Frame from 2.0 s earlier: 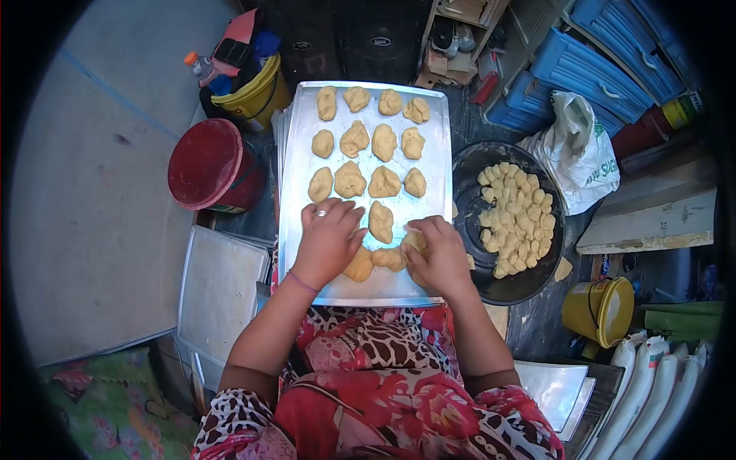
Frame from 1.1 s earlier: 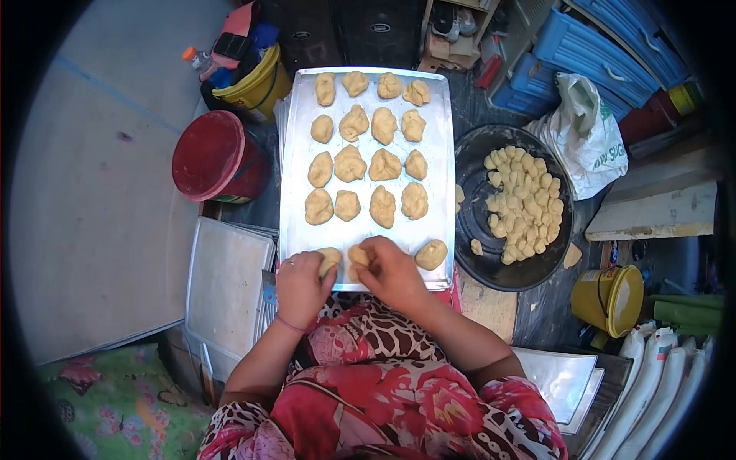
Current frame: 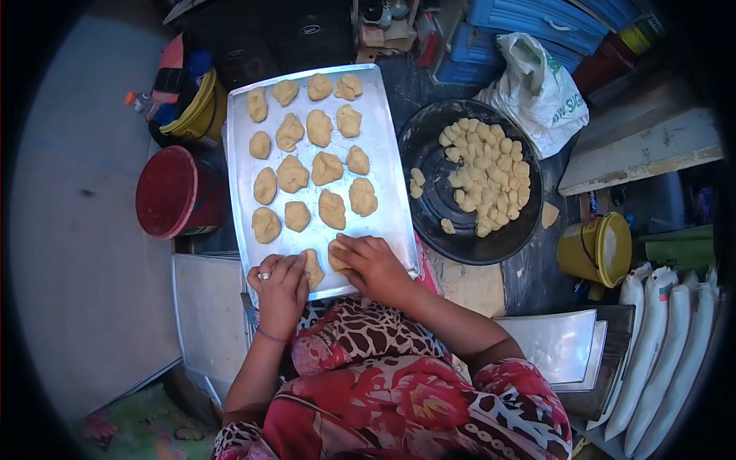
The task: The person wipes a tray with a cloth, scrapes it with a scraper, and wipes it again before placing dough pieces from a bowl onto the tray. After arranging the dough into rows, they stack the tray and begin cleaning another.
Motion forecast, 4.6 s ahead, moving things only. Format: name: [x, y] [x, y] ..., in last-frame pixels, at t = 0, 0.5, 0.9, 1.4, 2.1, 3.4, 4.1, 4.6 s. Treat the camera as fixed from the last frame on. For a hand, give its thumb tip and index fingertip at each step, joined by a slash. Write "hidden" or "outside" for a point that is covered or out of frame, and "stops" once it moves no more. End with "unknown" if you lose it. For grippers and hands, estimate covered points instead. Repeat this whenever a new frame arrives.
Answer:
dough piece: [447, 227] [447, 227] [432, 221] [385, 234] [359, 248] [368, 246] stops
left hand: [304, 276]/[304, 252] [348, 273]/[350, 246] [344, 273]/[342, 254] [312, 288]/[310, 258] [292, 275]/[281, 254] [336, 170]/[337, 157] [307, 176]/[295, 159] [344, 272]/[346, 259]
right hand: [348, 275]/[337, 249] [456, 213]/[463, 207] [432, 223]/[439, 217] [384, 237]/[391, 214] [361, 250]/[359, 219] [354, 164]/[350, 150] [370, 175]/[370, 154] [364, 263]/[367, 235]

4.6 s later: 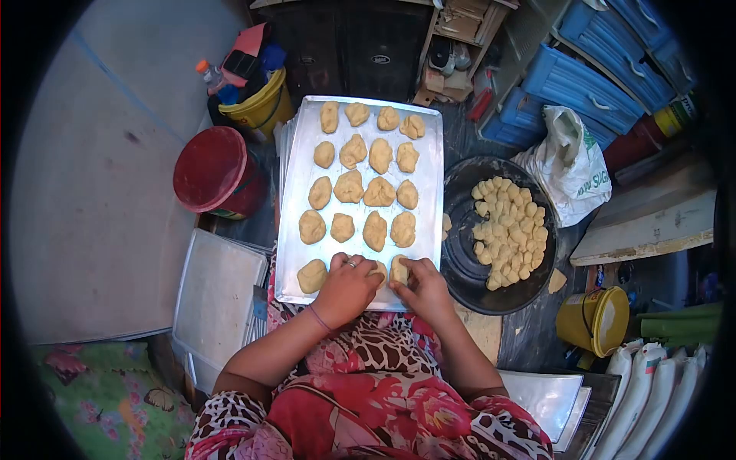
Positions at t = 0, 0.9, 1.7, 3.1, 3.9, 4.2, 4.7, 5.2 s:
dark flat scraper: hidden hidden [230, 315] hidden [288, 321] [234, 350] [208, 331] [181, 337]
left hand: [373, 288]/[378, 276] [346, 280]/[347, 261] [291, 273]/[282, 249] [292, 342]/[290, 338] [296, 332]/[294, 330] [245, 361]/[239, 353] [235, 362]/[217, 356] [248, 373]/[230, 368]
right hand: [393, 283]/[402, 260] [405, 171]/[415, 145] [304, 264]/[296, 226] [265, 309]/[254, 294] [268, 316]/[257, 304] [252, 348]/[222, 327] [210, 299]/[215, 302] [212, 266]/[186, 300]

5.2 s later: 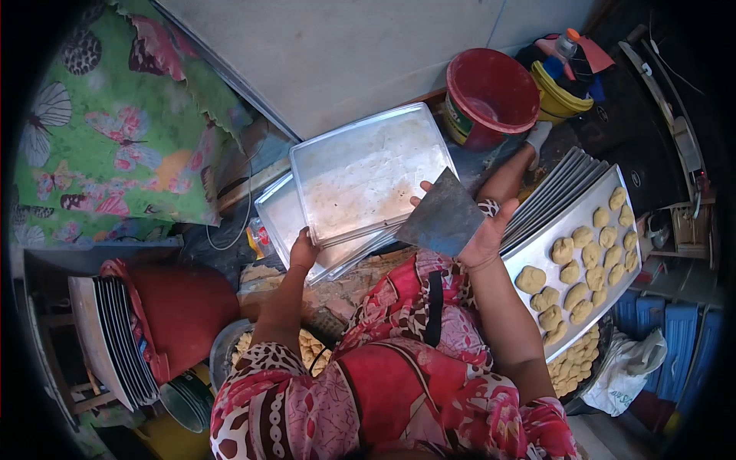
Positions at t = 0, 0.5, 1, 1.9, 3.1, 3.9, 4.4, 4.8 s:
empty metal baking tray: [373, 172] [378, 172] [384, 169] [433, 122] [315, 155] [592, 174] [567, 348] [548, 378]
dark flat scraper: [443, 216] [455, 209] [465, 198] [535, 190] [410, 202] hidden hidden hidden
round red striped cloth: hidden hidden hidden hidden hidden [450, 421] [433, 409] outside
left hand: [323, 246]/[312, 225] [332, 231]/[329, 235] [331, 216]/[330, 217] [430, 110]/[430, 103] [168, 219]/[170, 211] [654, 160]/[650, 119] [634, 359]/[640, 344] [611, 395]/[616, 388]
right hand: [522, 200]/[440, 173] [535, 206]/[457, 169] [485, 207]/[468, 178] [551, 213]/[552, 181] [401, 226]/[416, 180] [482, 414]/[487, 416] [428, 393]/[431, 396] outside

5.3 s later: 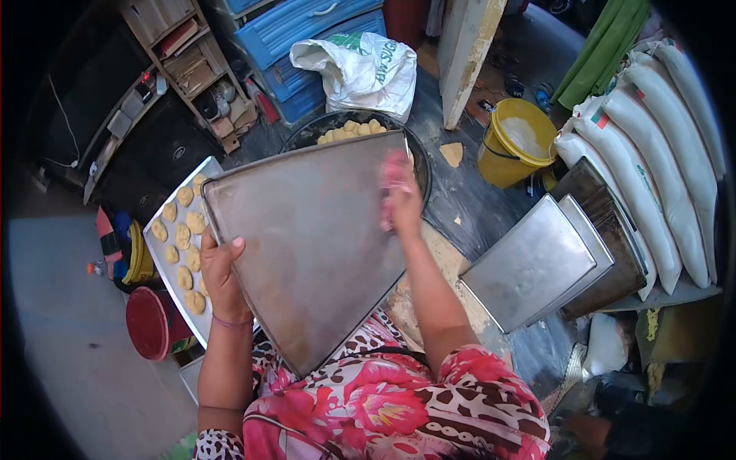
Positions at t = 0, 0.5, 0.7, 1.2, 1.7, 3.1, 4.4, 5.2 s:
empty metal baking tray: [308, 239] [300, 225] [269, 210] [309, 197] [219, 235] [198, 269] [195, 262] [195, 262]
dark flat scraper: hidden hidden hidden [238, 422] [238, 422] [238, 422] [256, 420] [188, 291]
round red striped cloth: [393, 186] [352, 190] [419, 255] hidden hidden hidden hidden hidden
left hand: [237, 238]/[236, 209] [210, 222]/[208, 198] [163, 231]/[158, 206] [336, 336]/[324, 328] [182, 326]/[186, 320] [256, 324]/[238, 300] [256, 415]/[250, 432] [186, 320]/[183, 307]
right hand: [386, 194]/[390, 172] [352, 209]/[348, 188] [421, 233]/[425, 226] [353, 181]/[333, 152] [254, 203]/[243, 195] [407, 295]/[406, 293] [398, 237]/[400, 214] [189, 304]/[188, 276]

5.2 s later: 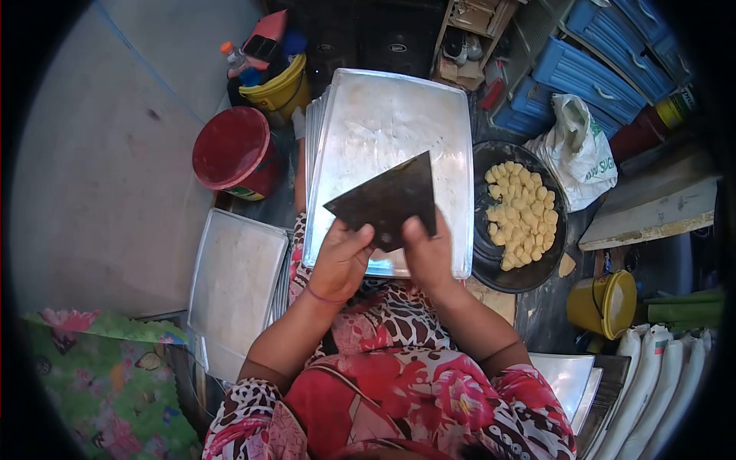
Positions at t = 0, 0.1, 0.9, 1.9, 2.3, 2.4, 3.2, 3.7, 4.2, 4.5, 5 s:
empty metal baking tray: [393, 161] [393, 161] [393, 179] [388, 176] [395, 176] [396, 176] [389, 179] [389, 179] [389, 179] [391, 174] [391, 172]
dark flat scraper: [389, 201] [446, 196] [393, 142] [375, 102] [390, 221] [391, 171] [245, 254] [233, 287] stops
round red striped cloth: hidden hidden hidden hidden hidden hidden hidden [467, 349] [505, 305] [452, 253] [447, 105]
left hand: [360, 226]/[364, 207] [364, 221]/[365, 210] [323, 208]/[311, 184] [322, 200]/[313, 177] [320, 207]/[315, 187] [321, 208]/[315, 186] [227, 262]/[236, 251] [250, 246]/[245, 240] [314, 194]/[299, 171] [333, 186]/[311, 159] [337, 188]/[309, 159]
right hand: [403, 226]/[409, 191] [458, 214]/[456, 189] [394, 160]/[383, 135] [368, 120]/[361, 98] [387, 233]/[376, 197] [387, 189]/[382, 158] [470, 242]/[467, 229] [452, 338]/[455, 333] [515, 303]/[519, 295] [429, 256]/[435, 216] [437, 103]/[427, 89]

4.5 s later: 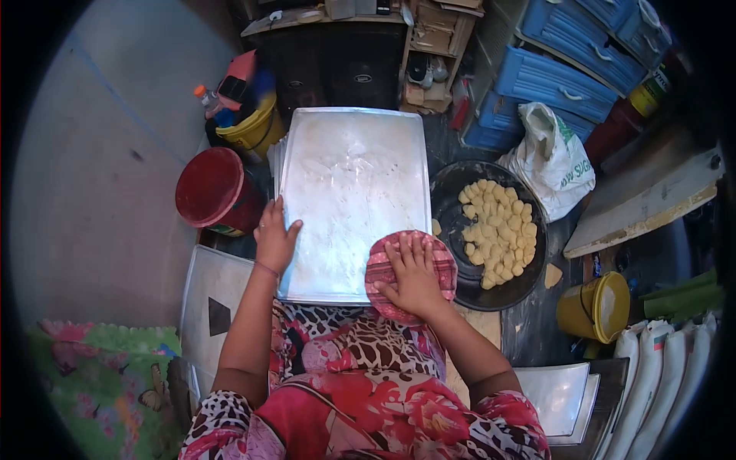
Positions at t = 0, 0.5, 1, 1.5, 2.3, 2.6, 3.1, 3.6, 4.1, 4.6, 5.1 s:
round red striped cloth: [411, 276] [396, 129] [338, 280] [314, 136] [404, 121] [348, 158] [342, 139] [315, 172] [392, 285] [455, 386] hidden
left hand: [296, 220]/[276, 196] [301, 222]/[275, 196] [271, 217]/[279, 206] [290, 229]/[275, 208] [285, 230]/[274, 212] [286, 230]/[275, 211] stops
right hand: [388, 281]/[390, 242] [392, 132]/[382, 118] [319, 294]/[295, 291] [307, 141]/[300, 133] [389, 121]/[389, 111] [336, 154]/[333, 139] [325, 133]/[329, 122] [302, 176]/[300, 157] [380, 313]/[367, 293] [473, 300]/[488, 268] [232, 310]/[221, 278]

